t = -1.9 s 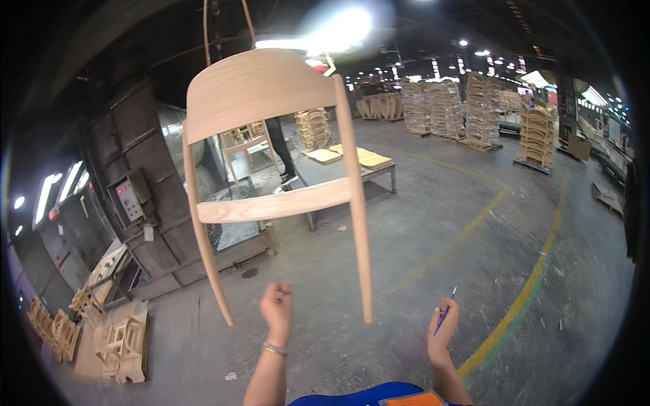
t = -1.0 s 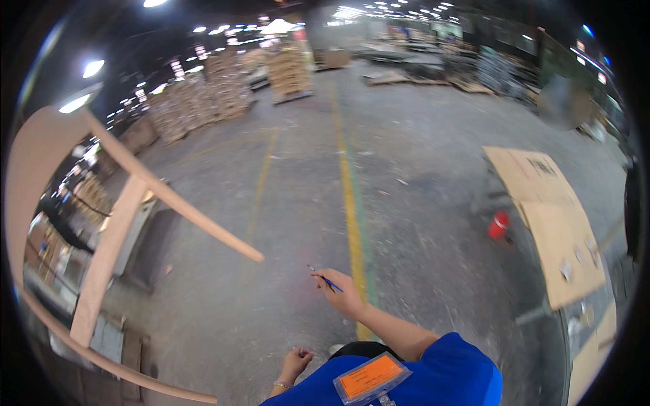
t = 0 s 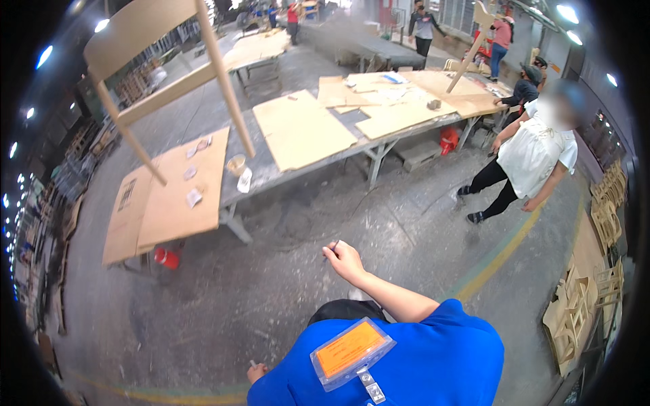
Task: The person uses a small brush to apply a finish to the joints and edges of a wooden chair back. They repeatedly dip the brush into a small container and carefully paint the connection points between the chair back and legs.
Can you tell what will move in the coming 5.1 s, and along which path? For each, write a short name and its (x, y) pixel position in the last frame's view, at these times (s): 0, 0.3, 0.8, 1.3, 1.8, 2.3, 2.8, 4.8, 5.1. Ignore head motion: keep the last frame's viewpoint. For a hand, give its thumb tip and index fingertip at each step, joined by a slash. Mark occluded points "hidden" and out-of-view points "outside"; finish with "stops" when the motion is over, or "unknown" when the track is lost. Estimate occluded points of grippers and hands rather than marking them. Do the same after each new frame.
small blue paintbrush: (333, 249) (367, 179) (384, 167) (391, 135) (369, 36) (347, 37) (331, 45) (257, 158) (264, 179)
small folded gray sandpaper: (253, 363) (256, 317) (265, 239) (280, 226) (296, 213) hidden hidden (299, 262) (299, 258)
left hand: (261, 363)/(262, 365) (283, 306)/(283, 309) (274, 240)/(272, 244) (294, 222)/(292, 226) (298, 213)/(297, 218) (276, 249)/(276, 253) (271, 254)/(271, 260) (299, 255)/(302, 262) (300, 252)/(304, 259)
right hand: (324, 249)/(327, 253) (360, 181)/(359, 184) (383, 162)/(378, 163) (388, 132)/(384, 134) (371, 29)/(365, 27) (342, 27)/(335, 24) (342, 47)/(330, 44) (252, 156)/(253, 159) (264, 176)/(264, 178)

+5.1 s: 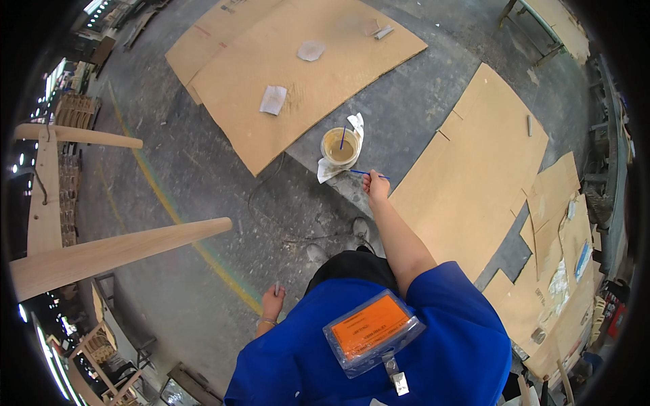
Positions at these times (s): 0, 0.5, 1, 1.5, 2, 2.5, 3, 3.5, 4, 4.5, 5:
small blue paintbrush: (366, 174) (365, 172) (313, 181) (311, 253) (339, 281) hidden hidden hidden hidden hidden hidden
small folded gray sandpaper: (277, 288) (241, 281) (202, 251) (141, 192) (164, 199) (152, 205) (117, 203) (58, 213) (56, 184) (58, 180) (56, 185)
left hand: (282, 289)/(281, 291) (251, 278)/(254, 279) (144, 212)/(149, 205) (148, 189)/(158, 164) (170, 208)/(180, 192) (157, 215)/(159, 185) (124, 210)/(119, 189) (59, 208)/(40, 191) (58, 177)/(41, 168) (61, 173)/(44, 166) (57, 179)/(45, 168)
right hand: (371, 170)/(367, 173) (370, 170)/(368, 170) (330, 176)/(319, 171) (316, 255)/(310, 243) (349, 294)/(344, 268) unknown

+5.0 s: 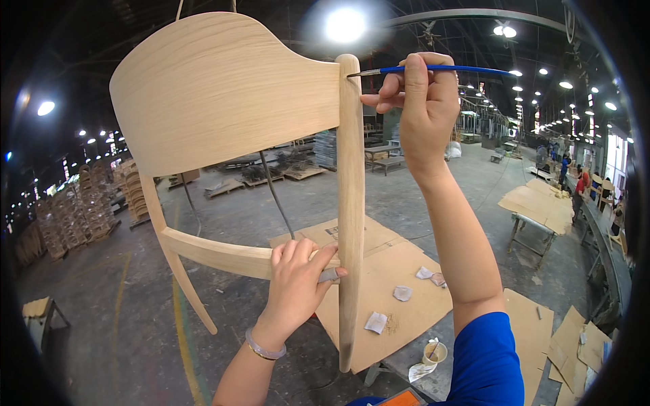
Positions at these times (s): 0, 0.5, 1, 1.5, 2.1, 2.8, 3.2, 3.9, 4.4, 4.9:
wooden chair back frame: (242, 162) (239, 160) (236, 160) (233, 159) (229, 161) (226, 160) (220, 165) (221, 164) (223, 161) (224, 159)
small folded gray sandpaper: (328, 275) (329, 272) (329, 269) (331, 267) (331, 266) (331, 264) (330, 271) (332, 268) (335, 264) (338, 262)
left hand: (342, 273)/(332, 252) (343, 269)/(331, 247) (344, 266)/(333, 244) (345, 263)/(333, 242) (341, 261)/(332, 240) (347, 259)/(332, 239) (344, 267)/(329, 247) (345, 262)/(333, 242) (348, 260)/(335, 239) (350, 257)/(337, 238)
right hand: (408, 57)/(402, 61) (399, 56)/(393, 62) (397, 56)/(391, 60) (394, 55)/(389, 59) (396, 57)/(390, 62) (397, 55)/(391, 60) (399, 56)/(392, 60) (398, 58)/(392, 63) (403, 55)/(396, 59) (406, 55)/(399, 61)

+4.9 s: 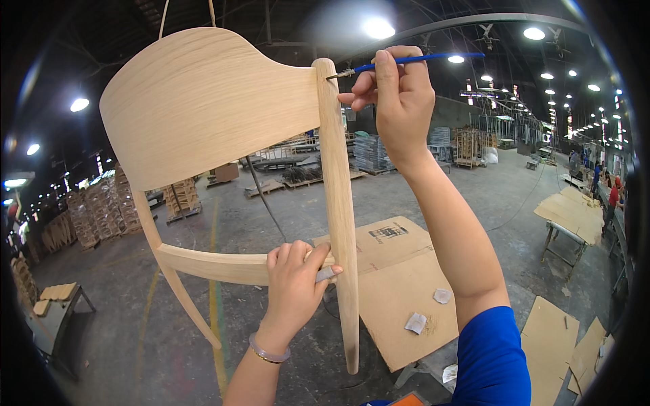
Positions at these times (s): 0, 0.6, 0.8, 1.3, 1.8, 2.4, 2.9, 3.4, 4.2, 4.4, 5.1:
wooden chair back frame: (230, 168) (231, 165) (234, 163) (234, 165) (236, 165) (238, 161) (240, 159) (242, 157) (243, 154) (243, 154) (245, 149)
small folded gray sandpaper: (325, 273) (330, 269) (332, 265) (333, 264) (334, 262) (338, 257) (340, 253) (343, 252) (344, 248) (345, 247) (348, 242)
left hand: (338, 270)/(326, 250) (341, 265)/(330, 244) (344, 263)/(333, 241) stops
right hand: (377, 54)/(373, 61) (380, 51)/(374, 57) (380, 50)/(375, 56) (384, 54)/(378, 61) (385, 56)/(378, 63) (375, 57)/(373, 63) (382, 54)/(377, 61) (386, 52)/(380, 59) (389, 51)/(382, 55) stops

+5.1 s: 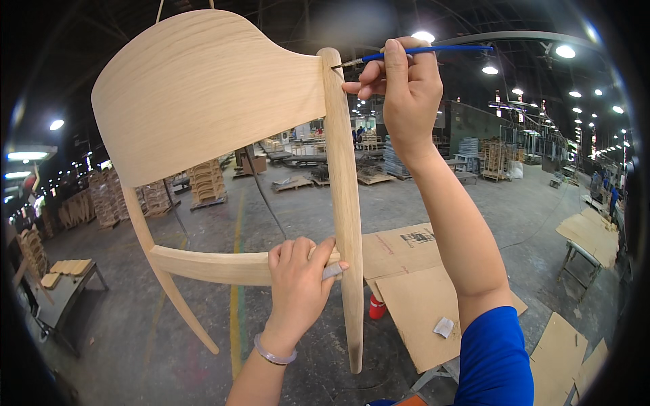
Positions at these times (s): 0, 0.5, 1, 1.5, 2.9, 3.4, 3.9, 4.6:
small blue paintbrush: (411, 51) (411, 53) (411, 60) (475, 165) (514, 346) (482, 390) (478, 388) (368, 217)
wooden chair back frame: (227, 160) (229, 159) (225, 162) (237, 162) hidden hidden hidden (135, 195)
small folded gray sandpaper: (332, 269) (333, 266) (331, 268) (297, 264) hidden hidden hidden (227, 267)
left hand: (343, 265)/(332, 243) (345, 261)/(332, 241) (341, 262)/(330, 242) (312, 257)/(295, 240) unknown
right hand: (389, 44)/(381, 49) (390, 46)/(384, 50) (392, 53)/(383, 58) (462, 162)/(458, 165) (520, 343)/(516, 346) (488, 394)/(485, 394) (481, 394)/(479, 392) (380, 219)/(366, 214)

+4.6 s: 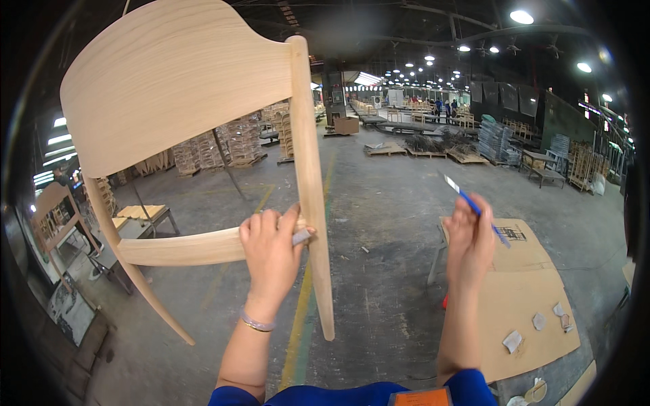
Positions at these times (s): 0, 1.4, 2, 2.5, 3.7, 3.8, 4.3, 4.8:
small blue paintbrush: (474, 207) (344, 52) (331, 45) (323, 48) stops
wooden chair back frame: (198, 147) (198, 159) (190, 155) (188, 157) (190, 151) stops
small folded gray sandpaper: (301, 236) (288, 252) (280, 245) (278, 244) (279, 234) stops
left hand: (306, 230)/(296, 207) (297, 240)/(283, 220) (289, 235)/(275, 215) (285, 233)/(272, 214) (290, 224)/(274, 205) stops
right hand: (487, 212)/(472, 203) (322, 45)/(317, 52) (300, 45)/(299, 49) (291, 50)/(291, 53) stops

